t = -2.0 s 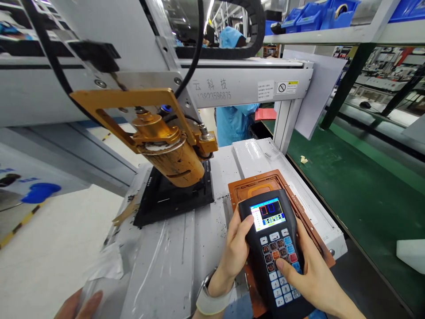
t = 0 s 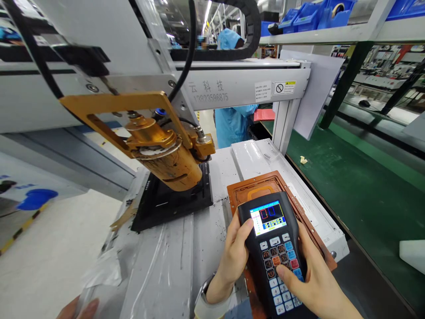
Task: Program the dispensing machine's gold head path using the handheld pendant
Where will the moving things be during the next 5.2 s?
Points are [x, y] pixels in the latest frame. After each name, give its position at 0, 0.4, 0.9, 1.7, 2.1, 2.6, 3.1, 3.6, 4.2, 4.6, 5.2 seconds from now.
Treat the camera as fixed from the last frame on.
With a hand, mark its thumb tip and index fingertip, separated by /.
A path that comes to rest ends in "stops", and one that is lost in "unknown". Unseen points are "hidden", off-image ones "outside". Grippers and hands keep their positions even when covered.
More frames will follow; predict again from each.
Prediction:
left hand: [253, 214]/[258, 205] [254, 214]/[259, 202] [253, 214]/[258, 201] [251, 216]/[255, 205] [251, 215]/[256, 203] [253, 214]/[256, 202] [253, 216]/[259, 204] [254, 216]/[259, 203] [270, 236]/[261, 200] stops
right hand: [278, 259]/[291, 218] [279, 257]/[287, 217] [279, 256]/[290, 216] [278, 258]/[282, 220] [281, 258]/[286, 218] [296, 243]/[285, 214] [277, 251]/[284, 218] stops

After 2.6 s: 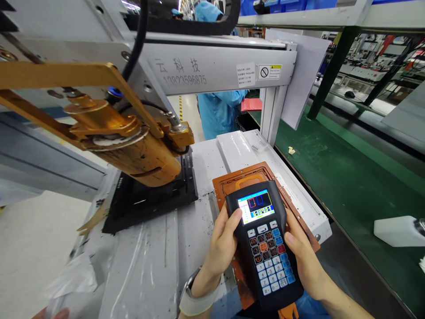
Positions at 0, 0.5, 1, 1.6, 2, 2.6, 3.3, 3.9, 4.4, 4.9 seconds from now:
black handheld teach pendant: [264, 245] [266, 243] [266, 243] [266, 243] [266, 243] [266, 243] [269, 243] [269, 252] [285, 276] [285, 279]
left hand: [239, 206]/[243, 193] [239, 208]/[246, 195] [240, 207]/[246, 194] [255, 226]/[247, 191] [258, 227]/[247, 192] [256, 227]/[249, 194] [258, 233]/[251, 196] [257, 241]/[244, 196] [263, 262]/[252, 225] [263, 262]/[250, 225]
right hand: [281, 230]/[272, 204] [264, 239]/[272, 207] [265, 240]/[275, 206] [266, 238]/[272, 207] [266, 238]/[270, 209] [266, 238]/[273, 206] [269, 235]/[280, 206] [268, 247]/[277, 208] [284, 277]/[292, 232] [293, 273]/[297, 226]

